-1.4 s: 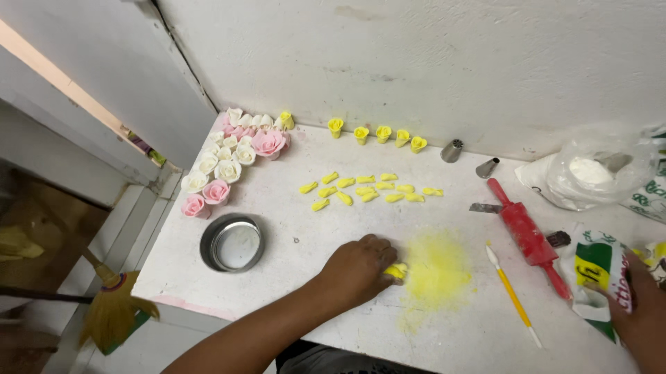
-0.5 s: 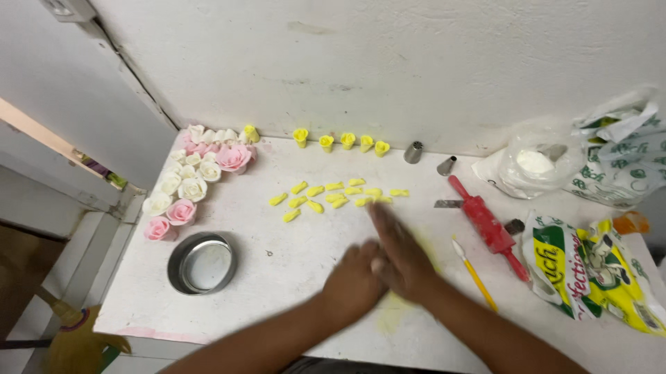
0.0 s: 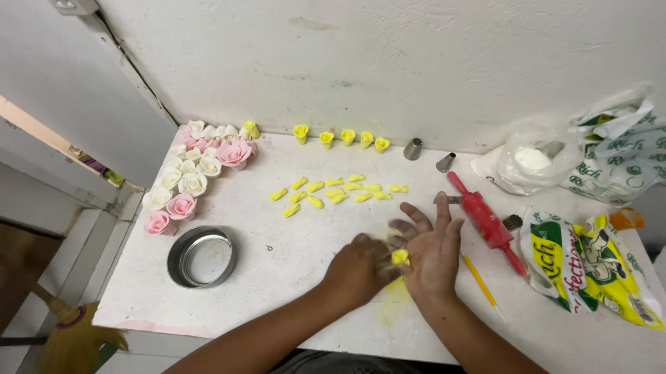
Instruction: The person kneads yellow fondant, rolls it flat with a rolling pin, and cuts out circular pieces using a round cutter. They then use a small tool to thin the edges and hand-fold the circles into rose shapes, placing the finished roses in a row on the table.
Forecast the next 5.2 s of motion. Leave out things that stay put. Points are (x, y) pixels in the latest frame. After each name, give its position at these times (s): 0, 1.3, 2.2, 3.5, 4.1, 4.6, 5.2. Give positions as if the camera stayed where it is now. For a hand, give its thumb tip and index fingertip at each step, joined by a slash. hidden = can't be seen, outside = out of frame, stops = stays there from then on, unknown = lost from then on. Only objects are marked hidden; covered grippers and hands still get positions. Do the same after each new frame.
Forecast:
yellow fondant lump: (400, 257) hidden (409, 286) hidden (406, 260) (410, 267) (415, 276)
left hand: (404, 273)/(389, 265) (378, 256)/(379, 249) (414, 300)/(411, 276) (400, 247)/(404, 207) (409, 272)/(403, 241) (398, 255)/(398, 211) (417, 292)/(420, 265)
right hand: (464, 220)/(443, 192) (366, 233)/(374, 186) (460, 231)/(414, 199) (372, 227)/(386, 177) (461, 218)/(445, 185) (376, 252)/(387, 192) (460, 220)/(437, 191)

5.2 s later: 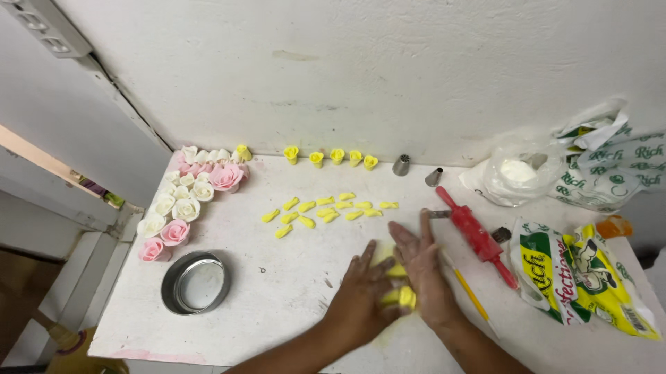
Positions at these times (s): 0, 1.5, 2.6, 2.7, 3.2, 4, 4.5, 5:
yellow fondant lump: (404, 297) hidden hidden hidden (400, 262) hidden hidden (394, 274)
left hand: (407, 313)/(410, 285) (379, 318)/(391, 279) (396, 294)/(404, 256) (400, 262)/(405, 224) (396, 273)/(382, 228) (384, 304)/(388, 280) (405, 287)/(409, 267) (392, 284)/(394, 243)
right hand: (445, 239)/(421, 212) (370, 320)/(380, 244) (383, 264)/(396, 219) (378, 241)/(390, 194) (448, 214)/(448, 195) (387, 276)/(397, 226) (403, 245)/(417, 204) (412, 215)/(420, 194)

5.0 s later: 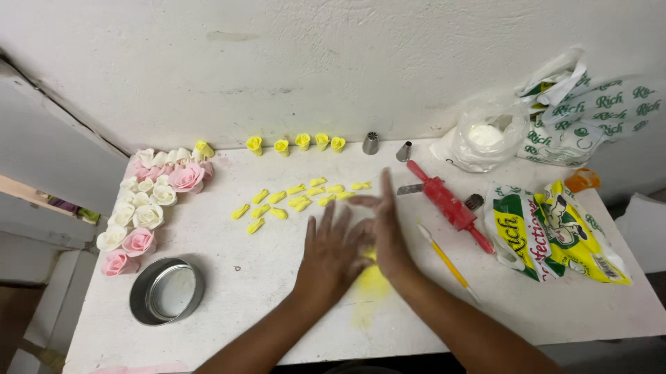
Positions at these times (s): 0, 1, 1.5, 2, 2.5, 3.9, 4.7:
red rolling pin: (448, 204) (448, 204) (448, 204) (448, 204) (448, 204) (484, 188) (518, 186)
left hand: (369, 265)/(366, 223) (374, 258)/(352, 215) (385, 252)/(383, 209) (305, 262)/(293, 216) (333, 239)/(334, 206) (422, 213)/(430, 174) (454, 204)/(436, 196)
right hand: (378, 193)/(388, 170) (408, 183)/(405, 166) (354, 223)/(363, 174) (318, 271)/(315, 217) (406, 209)/(378, 178) (510, 225)/(511, 224) (531, 223)/(538, 215)

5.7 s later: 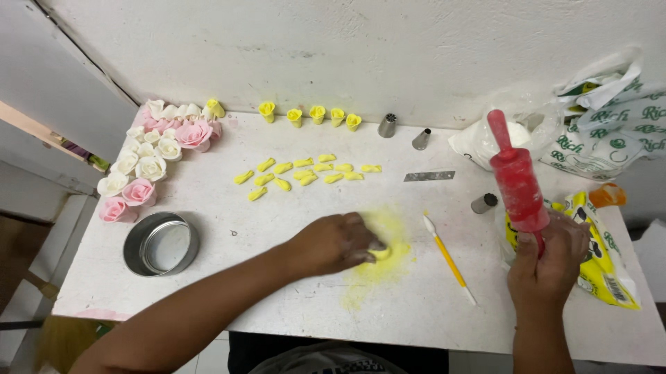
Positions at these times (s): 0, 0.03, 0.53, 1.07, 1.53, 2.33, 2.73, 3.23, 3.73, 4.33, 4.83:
yellow fondant lump: (377, 253) (376, 255) (372, 256) (373, 234) (373, 263) (372, 258) (371, 237) (372, 250) (376, 278) (370, 274) (365, 262)
red rolling pin: (519, 189) (516, 191) (449, 225) (377, 256) (379, 254) (379, 244) (379, 265) (447, 231) (435, 236) (375, 287) (370, 274)
yellow modelling tool with white tips: (450, 260) (450, 260) (431, 234) (466, 236) stops
left hand: (375, 259)/(383, 243) (374, 264)/(382, 248) (373, 267)/(382, 247) (345, 215)/(348, 173) (355, 217)/(361, 181) (358, 203)/(366, 171) (347, 218)/(356, 184) (379, 236)/(383, 219) (373, 268)/(381, 236) (361, 236)/(372, 205) (348, 229)/(360, 196)
right hand: (528, 232)/(535, 222) (526, 233)/(534, 222) (427, 272)/(426, 245) (396, 277)/(401, 254) (401, 259)/(391, 222) (398, 240)/(396, 201) (389, 288)/(401, 256) (447, 261)/(461, 236) (436, 267)/(455, 234) (396, 310)/(398, 265) (401, 278)/(397, 238)

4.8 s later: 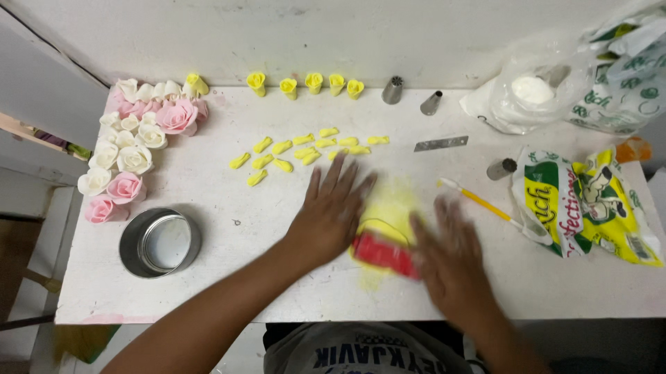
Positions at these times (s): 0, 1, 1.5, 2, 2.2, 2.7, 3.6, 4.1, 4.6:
yellow fondant lump: (381, 244) (378, 249) (368, 238) (369, 242) (374, 245) (375, 250) (384, 233) (355, 238) (355, 238)
red rolling pin: (387, 256) (384, 285) (365, 265) (367, 267) (371, 240) (402, 242) (459, 186) stops
metal piping tip cutter: (502, 169) (502, 169) (502, 169) (502, 169) (502, 169) (502, 169) (507, 166) (375, 213) (366, 223)
left hand: (360, 210)/(372, 175) (365, 243)/(372, 211) (338, 227)/(343, 186) (342, 226)/(348, 189) (345, 185)/(350, 151) (325, 185)/(335, 156) (368, 202)/(374, 181) (340, 193)/(346, 181) (345, 203)/(350, 191)
right hand: (420, 257)/(414, 216) (404, 310)/(412, 282) (387, 288)/(382, 253) (392, 283)/(381, 234) (401, 225)/(389, 188) (420, 265)/(427, 230) (508, 176)/(511, 155) (387, 223)/(372, 205) (372, 230)/(360, 210)

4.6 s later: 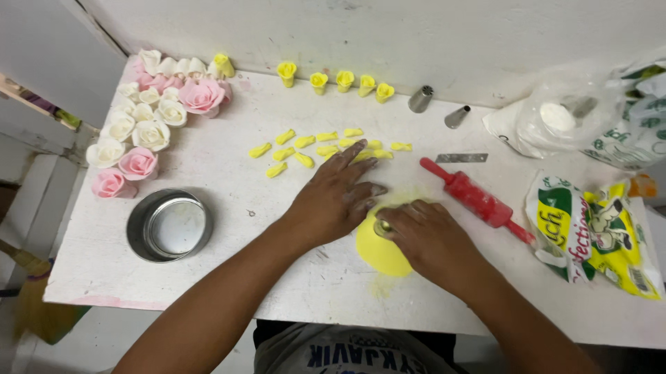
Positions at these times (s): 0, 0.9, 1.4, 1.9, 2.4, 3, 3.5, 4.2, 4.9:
yellow fondant lump: (385, 245) (385, 245) (382, 245) (377, 248) (377, 248) (392, 251) (402, 232) (477, 249) (516, 182)
metal piping tip cutter: (384, 226) (404, 236) (417, 233) (442, 242) (379, 263) (454, 244) hidden hidden (491, 243)
left hand: (370, 203)/(374, 192) (370, 215)/(379, 196) (373, 237)/(382, 213) (367, 204)/(381, 190) (373, 233)/(389, 208) (389, 287)/(403, 216) (400, 225)/(426, 193) (446, 294)/(469, 290) (437, 260)/(448, 245)
right hand: (390, 234)/(380, 212) (403, 246)/(401, 227) (418, 247)/(415, 223) (441, 255)/(433, 232) (381, 276)/(374, 254) (451, 258)/(457, 235) (470, 266)/(485, 226) (463, 222)/(457, 237) (495, 190)/(497, 174)

